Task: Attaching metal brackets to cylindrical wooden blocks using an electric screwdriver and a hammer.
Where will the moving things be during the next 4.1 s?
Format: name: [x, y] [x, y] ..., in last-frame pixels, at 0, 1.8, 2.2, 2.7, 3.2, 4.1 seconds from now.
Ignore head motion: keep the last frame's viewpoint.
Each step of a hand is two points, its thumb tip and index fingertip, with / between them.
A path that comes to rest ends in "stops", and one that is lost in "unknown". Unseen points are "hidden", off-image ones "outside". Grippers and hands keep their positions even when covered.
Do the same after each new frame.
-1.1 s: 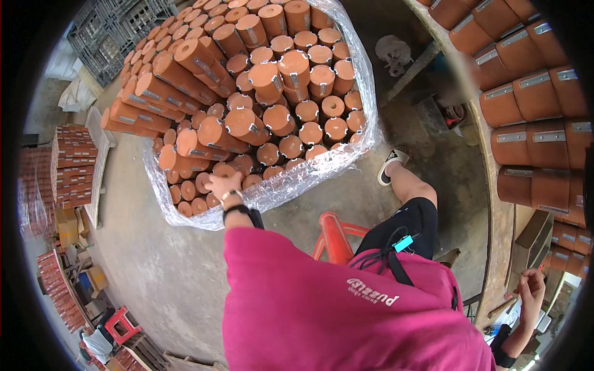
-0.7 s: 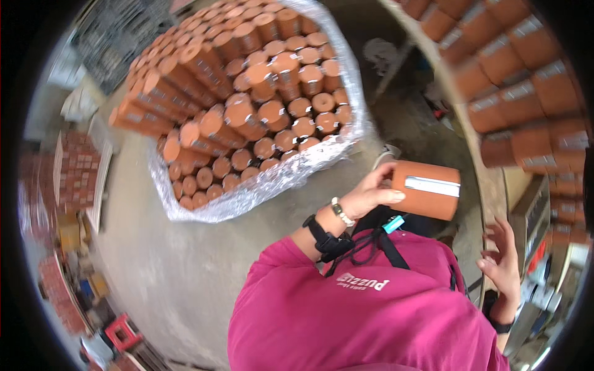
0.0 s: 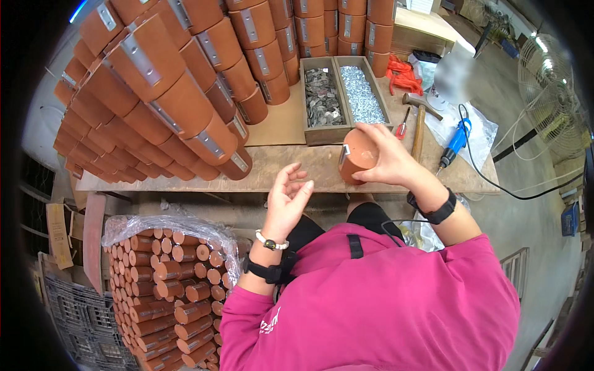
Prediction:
blue electric screwdriver: [456, 142] [489, 145] [496, 130] [467, 129] [455, 133] [482, 142]
small silver screw: hidden hidden hidden hidden [394, 153] [390, 185]
left hand: [311, 185]/[299, 163] [354, 88]/[366, 92] [379, 100]/[376, 97] [407, 151]/[406, 141] [389, 160]/[389, 158] [387, 191]/[391, 188]
right hand: [360, 175]/[360, 125] [490, 102]/[487, 95] [536, 117]/[526, 99] [518, 112]/[509, 84] [501, 111]/[487, 78] [509, 142]/[496, 89]

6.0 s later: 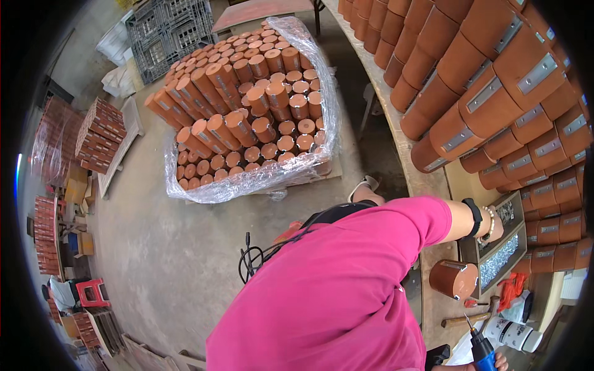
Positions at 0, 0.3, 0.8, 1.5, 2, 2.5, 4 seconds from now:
blue electric screwdriver: [483, 353] [481, 353] [481, 357] [482, 355] [480, 360] [478, 362] outside
small silver screw: [465, 315] [463, 315] [464, 317] [468, 319] [465, 322] [464, 324] [450, 328]
left hand: [477, 238]/[482, 233] [478, 240]/[482, 234] [486, 237]/[490, 231] [492, 233]/[497, 231] [488, 237]/[495, 233] [487, 236]/[491, 234] [462, 283]/[466, 282]

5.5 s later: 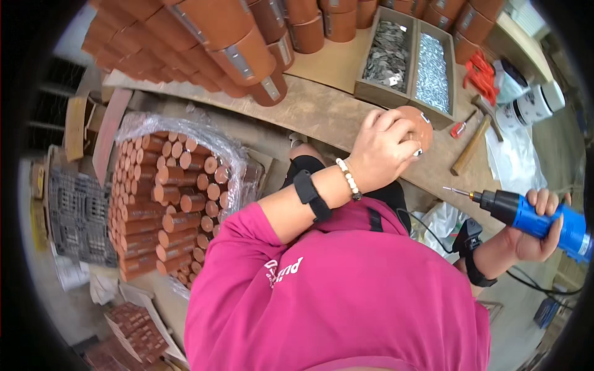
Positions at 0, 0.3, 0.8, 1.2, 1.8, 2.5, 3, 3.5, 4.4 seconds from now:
brown cylindrical wooden block: [414, 128] [398, 127] [398, 128] [398, 127] [397, 124] stops
blue electric screwdriver: [536, 219] [528, 202] [529, 186] [528, 159] [526, 143] [512, 121] [510, 109] stops
small metal bracket: [418, 152] [394, 146] stops
small silver screw: [447, 188] [432, 182] [422, 166] [414, 146] [410, 138] hidden hidden hidden hidden
left hand: [405, 157]/[411, 146] [392, 158]/[396, 139] [395, 152]/[395, 138] stops
right hand: [555, 218]/[562, 180] [552, 210]/[558, 171] [550, 193]/[559, 147] [524, 156]/[537, 105] [484, 126]/[511, 83] [461, 105]/[488, 66] [462, 99]/[467, 86] [461, 96]/[463, 88] [446, 97]/[457, 99]

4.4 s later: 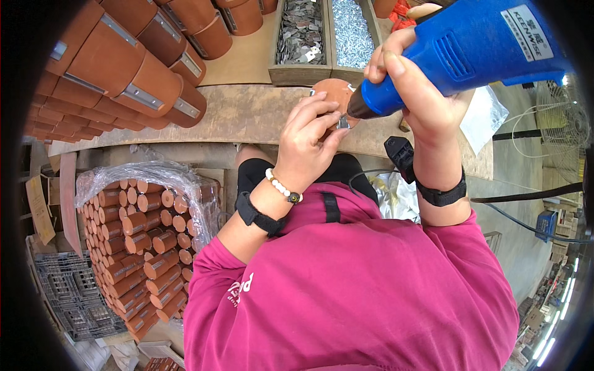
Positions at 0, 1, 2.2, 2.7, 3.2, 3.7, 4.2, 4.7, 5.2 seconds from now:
brown cylindrical wooden block: [334, 98] [340, 100] [347, 87] stops
blue electric screwdriver: [459, 56] [495, 83] [520, 127] [533, 150] [535, 156] [517, 143] [512, 152] [507, 148] [512, 148]
small metal bracket: [343, 122] [339, 119] [333, 97] stops
small silver screw: hidden hidden hidden hidden hidden [370, 109] [366, 126] [359, 125] [370, 133]
left hand: [341, 131]/[338, 118] [342, 132]/[330, 84] [351, 53]/[350, 50] [343, 66]/[343, 62] [357, 49]/[356, 49] [353, 108]/[359, 99] [353, 128]/[362, 116] [350, 130]/[358, 120] [366, 136]/[368, 138]
right hand: [380, 58]/[394, 57] [459, 74]/[477, 35] [515, 117]/[527, 89] [526, 138]/[540, 105] [533, 145]/[547, 113] [548, 157]/[558, 109] [544, 164]/[559, 105] [544, 163]/[557, 103] [541, 176]/[559, 103]

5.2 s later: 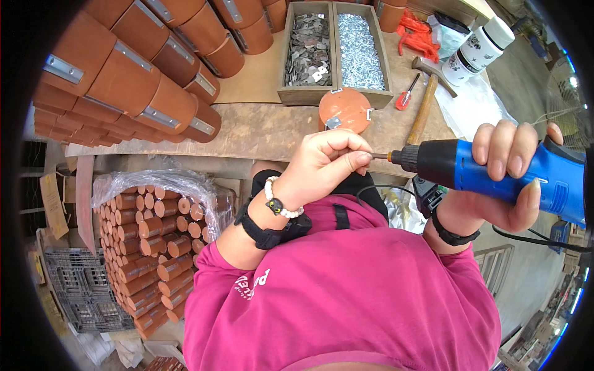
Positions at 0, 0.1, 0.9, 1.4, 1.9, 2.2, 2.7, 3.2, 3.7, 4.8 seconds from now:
brown cylindrical wooden block: [344, 112] [344, 112] [344, 112] [357, 104] [334, 114] [329, 112] [327, 111] [324, 108] [322, 108] [318, 108]
blue electric screwdriver: [503, 172] [505, 169] [506, 158] [508, 166] [501, 167] [494, 159] [475, 120] [451, 83] [441, 71] [427, 62]
small metal bracket: hidden hidden hidden [365, 116] [332, 129] [334, 128] [339, 129] stops
small silver screw: [370, 155] [375, 156] [386, 141] [388, 144] [380, 154] [369, 152] [344, 132] [331, 117] hidden hidden
left hand: [366, 158]/[368, 160] [368, 159]/[370, 157] [312, 75]/[312, 71] [363, 131]/[367, 114] [330, 141]/[328, 115] [335, 138]/[328, 125] [339, 136]/[334, 124] stops
right hand: [533, 199]/[556, 120] [535, 192]/[555, 114] [539, 171]/[547, 116] [539, 179]/[550, 127] [532, 176]/[542, 122] [525, 165]/[534, 108] [487, 122]/[493, 60] [412, 69]/[437, 20] [390, 72]/[409, 16] [376, 57]/[388, 46]

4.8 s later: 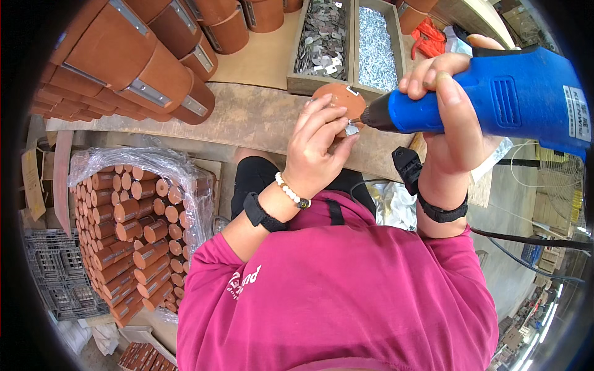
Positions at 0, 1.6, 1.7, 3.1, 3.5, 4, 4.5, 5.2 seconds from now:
brown cylindrical wooden block: [341, 106] [340, 104] [340, 104] [335, 103] [336, 103] [354, 126] stops
blue electric screwdriver: [483, 97] [480, 87] [480, 86] [474, 68] [472, 66] [508, 118] [516, 143] [515, 155]
small metal bracket: [352, 130] [350, 129] [351, 129] [349, 127] [346, 128] [348, 143] [338, 136] [338, 136]
left hand: [349, 137]/[346, 123] [351, 135]/[347, 121] [351, 135]/[347, 121] [350, 134]/[344, 121] [347, 136]/[344, 122] [351, 155]/[348, 86] [362, 69]/[364, 60] [382, 70]/[380, 65]
right hand: [433, 74]/[448, 66] [423, 68]/[438, 66] [425, 68]/[444, 51] [396, 68]/[430, 33] [390, 65]/[421, 18] [492, 110]/[508, 65] [523, 141]/[532, 104] [532, 158]/[540, 120]

